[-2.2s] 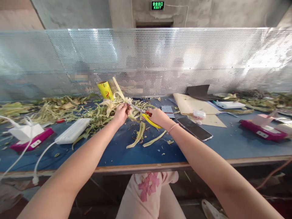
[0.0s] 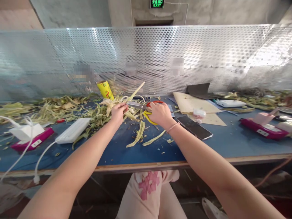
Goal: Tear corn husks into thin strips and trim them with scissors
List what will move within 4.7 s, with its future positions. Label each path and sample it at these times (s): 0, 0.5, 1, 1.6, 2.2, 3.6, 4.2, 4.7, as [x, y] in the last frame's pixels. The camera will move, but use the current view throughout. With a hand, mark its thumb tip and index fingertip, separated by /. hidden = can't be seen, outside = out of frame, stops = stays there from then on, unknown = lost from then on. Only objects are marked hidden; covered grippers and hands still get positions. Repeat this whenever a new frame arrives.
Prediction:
red and yellow scissors: [146, 108] [146, 108] [147, 108] [147, 107] [152, 105] [152, 126] stops
pale corn husk strip: [129, 100] [130, 101] [131, 103] [131, 103] [129, 101] [142, 103] [137, 102] [135, 104]
left hand: [128, 105]/[126, 104] [129, 105]/[127, 104] [131, 106]/[128, 105] [132, 107]/[129, 105] [129, 108]/[129, 106] [141, 110]/[139, 113] [139, 108]/[137, 110] [135, 105]/[138, 108]
right hand: [149, 112]/[151, 109] [151, 111]/[152, 108] [152, 111]/[153, 108] [152, 111]/[154, 108] [155, 108]/[157, 107] [141, 111]/[144, 109] [140, 112]/[136, 111] [138, 117]/[132, 112]

